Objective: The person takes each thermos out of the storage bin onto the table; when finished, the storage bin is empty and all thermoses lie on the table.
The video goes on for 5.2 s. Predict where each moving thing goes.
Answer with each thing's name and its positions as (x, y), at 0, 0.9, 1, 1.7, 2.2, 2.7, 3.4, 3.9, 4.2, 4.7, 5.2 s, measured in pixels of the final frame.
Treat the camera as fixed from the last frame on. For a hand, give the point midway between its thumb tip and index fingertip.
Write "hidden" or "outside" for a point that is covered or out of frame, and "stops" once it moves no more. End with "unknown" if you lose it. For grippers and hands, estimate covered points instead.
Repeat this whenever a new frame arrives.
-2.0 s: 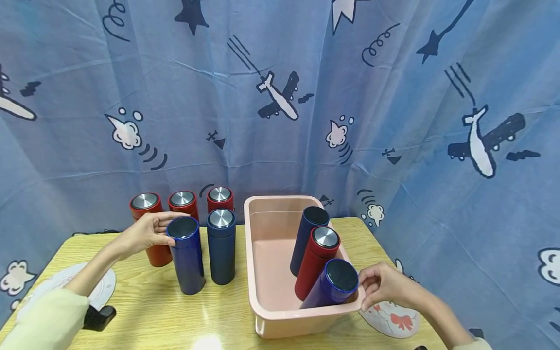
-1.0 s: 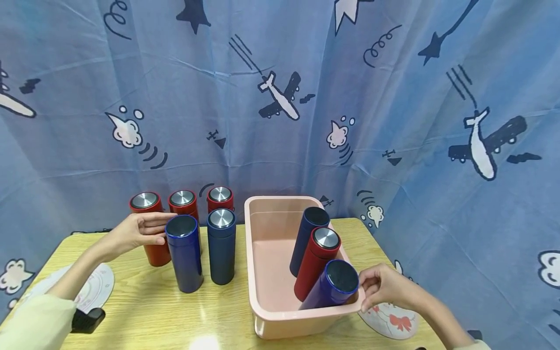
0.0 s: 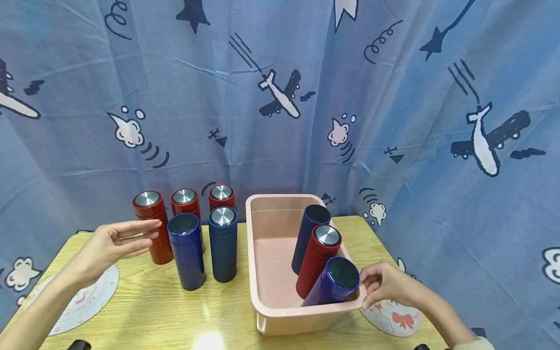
glossy blue thermos: (332, 286) (332, 286) (332, 286) (332, 286) (335, 283) (334, 282) (333, 283) (328, 283) (326, 278) (317, 276) (308, 274)
left hand: (167, 233) (243, 258) (254, 260) (329, 271) (346, 273) (353, 274) (351, 276) (345, 274) (342, 269) (333, 263) (324, 260)

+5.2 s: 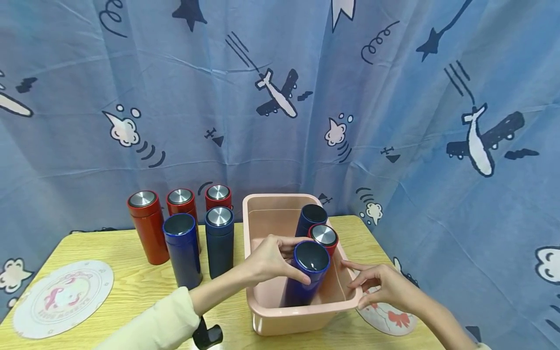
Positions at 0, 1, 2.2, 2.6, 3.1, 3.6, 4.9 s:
glossy blue thermos: (305, 274) (291, 270) (274, 246) (263, 240) (229, 252) (202, 265) (174, 295)
left hand: (321, 260) (306, 253) (288, 212) (273, 199) (238, 211) (209, 232) (180, 270)

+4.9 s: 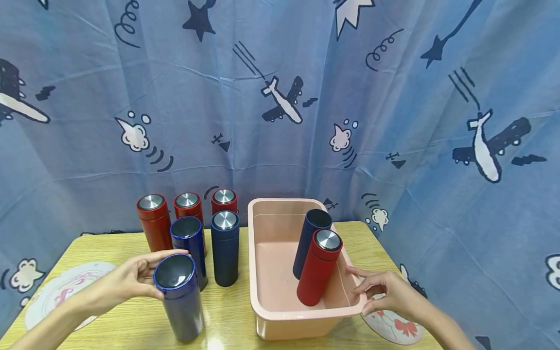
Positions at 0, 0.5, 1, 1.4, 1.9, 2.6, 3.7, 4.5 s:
glossy blue thermos: (180, 297) (159, 291) (142, 283) (142, 272) (147, 262) stops
left hand: (186, 272) (163, 265) (146, 253) (145, 243) (149, 234) (153, 234) (123, 240) (168, 250)

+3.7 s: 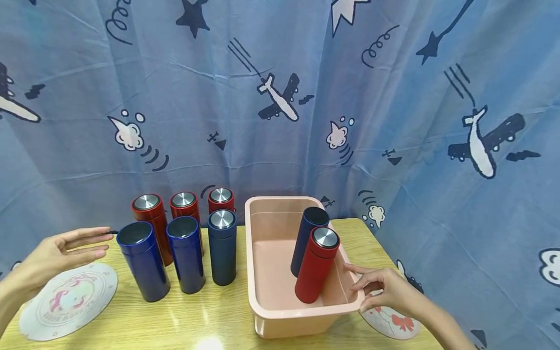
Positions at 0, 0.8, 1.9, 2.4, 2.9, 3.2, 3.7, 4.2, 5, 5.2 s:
red thermos with silver lid: (317, 264) (317, 264) (317, 264) (317, 264) (317, 264) (317, 265) (315, 266) (314, 267) (303, 274) (303, 275)
left hand: (118, 241) (164, 251) (297, 250) (316, 236) (325, 240) (326, 241) (329, 244) (330, 247) (318, 252) (321, 253)

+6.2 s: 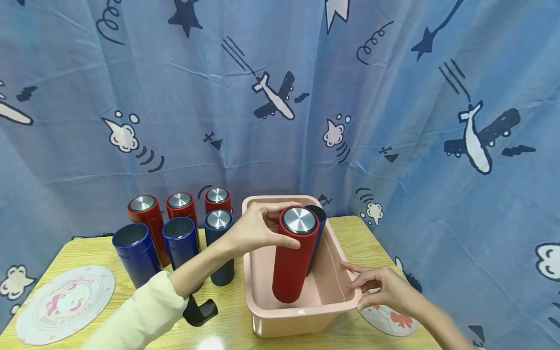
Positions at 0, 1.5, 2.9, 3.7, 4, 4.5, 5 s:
red thermos with silver lid: (293, 256) (222, 254) (208, 288) (220, 286) (222, 283) (223, 279) (221, 277)
left hand: (311, 224) (230, 206) (217, 255) (230, 257) (233, 253) stops

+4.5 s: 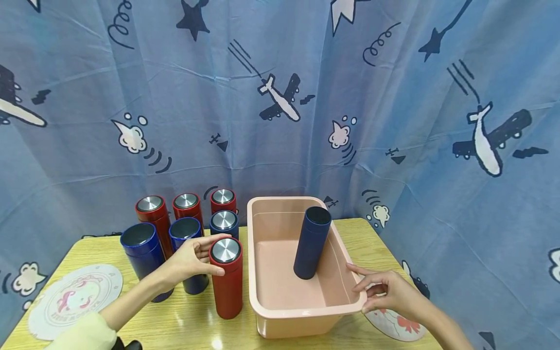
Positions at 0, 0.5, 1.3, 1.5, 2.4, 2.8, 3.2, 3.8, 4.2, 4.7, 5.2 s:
red thermos with silver lid: (227, 278) (227, 276) (226, 263) stops
left hand: (238, 251) (237, 251) (217, 245) (215, 242) (280, 234) (331, 227) (334, 209) (335, 196) (331, 196) (336, 210) (335, 219)

